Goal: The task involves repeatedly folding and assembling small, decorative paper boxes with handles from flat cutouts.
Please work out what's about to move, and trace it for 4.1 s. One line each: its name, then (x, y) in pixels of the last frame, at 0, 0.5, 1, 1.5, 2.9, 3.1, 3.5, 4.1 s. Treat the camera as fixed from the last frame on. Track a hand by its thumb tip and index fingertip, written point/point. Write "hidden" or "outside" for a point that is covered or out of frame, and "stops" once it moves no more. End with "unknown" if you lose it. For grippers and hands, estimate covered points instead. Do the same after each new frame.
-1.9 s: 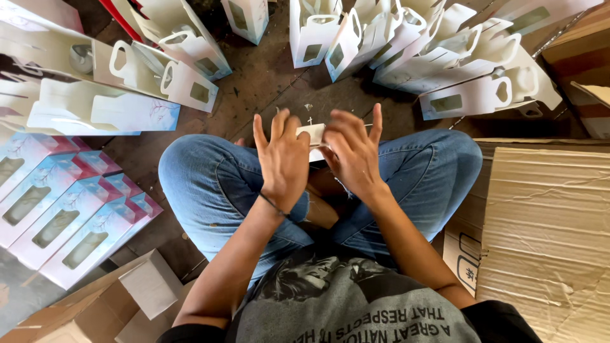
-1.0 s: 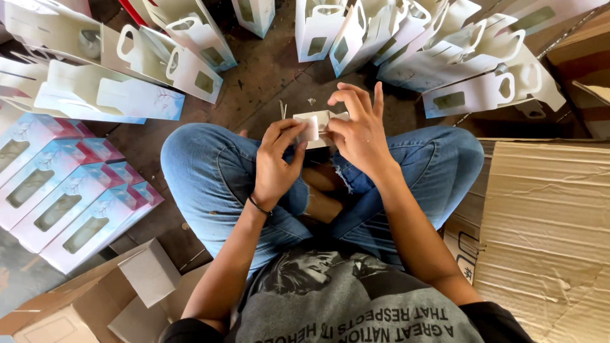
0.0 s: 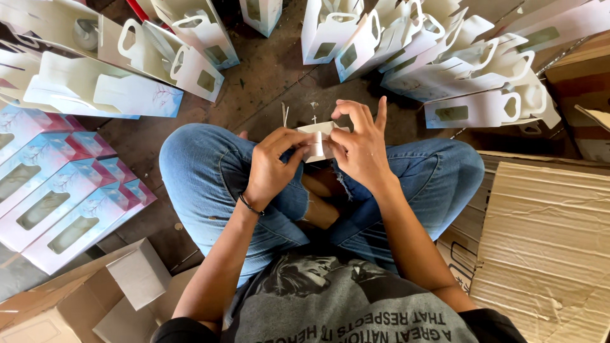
left hand: (308, 145)/(312, 137) (309, 149)/(309, 140) (309, 146)/(310, 142) (314, 143)/(311, 147) (325, 144)/(318, 150) (319, 145)/(316, 152) (318, 146)/(314, 156) (307, 147)/(296, 144)
right hand: (322, 139)/(339, 147) (322, 139)/(336, 146) (327, 142)/(330, 150) (331, 139)/(335, 143) (336, 152)/(337, 137) (329, 151)/(330, 141) (330, 142)/(333, 145) (334, 146)/(329, 146)

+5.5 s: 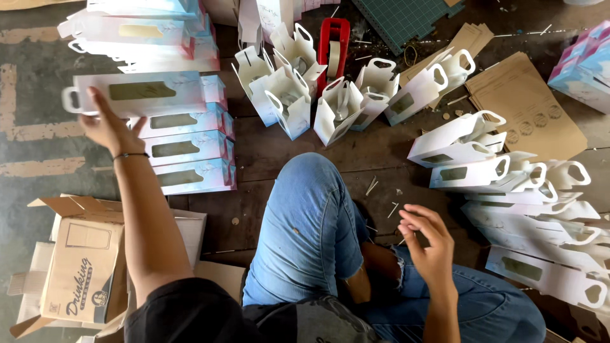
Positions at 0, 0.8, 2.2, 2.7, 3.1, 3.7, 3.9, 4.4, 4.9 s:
pink and blue window gift box: (138, 94) hidden (184, 78) stops
pink and blue window gift box: (453, 141) (453, 141) (423, 188) (422, 196) (422, 194) (414, 190) (414, 186) (410, 184) (428, 188)
left hand: (86, 89)/(78, 104) (210, 74)/(183, 69) (405, 200)/(431, 169) (404, 198)/(429, 175) (402, 200)/(427, 176) (400, 199)/(423, 174) (401, 200)/(421, 172) (399, 201)/(420, 172) (422, 208)/(445, 164)
right hand: (404, 226)/(403, 213) (458, 191)/(466, 177) (430, 198)/(430, 197) (422, 207)/(430, 189) (425, 213)/(435, 188) (421, 200)/(420, 188) (432, 196)/(431, 189) (429, 202)/(426, 199) (452, 215)/(454, 192)

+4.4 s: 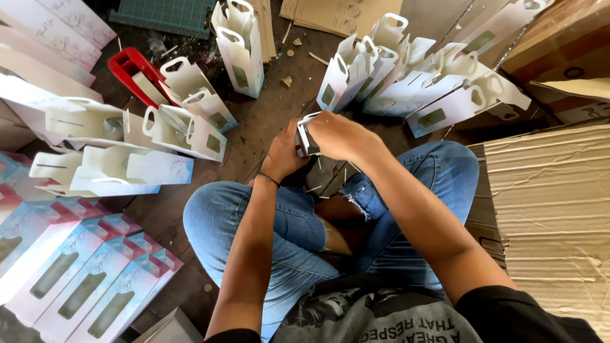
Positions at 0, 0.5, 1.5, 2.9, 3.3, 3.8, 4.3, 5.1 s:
pink and blue window gift box: (310, 136) (316, 131) (316, 128) (317, 128) (316, 130) (317, 129) (323, 128) (318, 130)
left hand: (309, 159)/(303, 123) (320, 154)/(304, 107) (315, 135)/(307, 129) (308, 133)/(308, 123) (308, 130)/(307, 131) (310, 129)/(307, 132) (317, 130)/(313, 134) (306, 136)/(308, 132)
right hand: (325, 143)/(321, 142) (334, 146)/(322, 127) (321, 124)/(327, 115) (328, 126)/(332, 128) (329, 126)/(329, 122) (345, 127)/(337, 112) (334, 131)/(329, 120) (323, 133)/(323, 125)

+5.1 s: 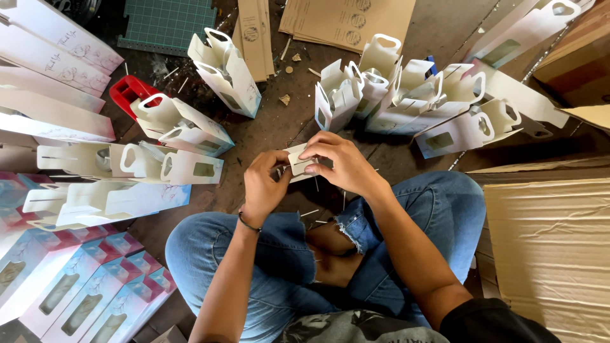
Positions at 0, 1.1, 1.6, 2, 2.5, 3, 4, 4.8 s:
pink and blue window gift box: (302, 162) (297, 159) (168, 234) outside (60, 284) (35, 297) (35, 297) hidden
pink and blue window gift box: (177, 166) (177, 166) (177, 166) (177, 166) (177, 166) (177, 165) (310, 189) (316, 181)
left hand: (291, 167)/(292, 164) (290, 165)/(279, 146) (85, 280)/(91, 256) outside (18, 342)/outside (32, 329)/(35, 324) (282, 183)/(298, 176) (293, 197)/(317, 171)
right hand: (305, 167)/(304, 159) (306, 150)/(306, 156) (314, 154)/(315, 132) (298, 158)/(293, 148) (262, 176)/(252, 168) (197, 173)/(193, 168) (310, 205)/(314, 205) (304, 203)/(303, 185)

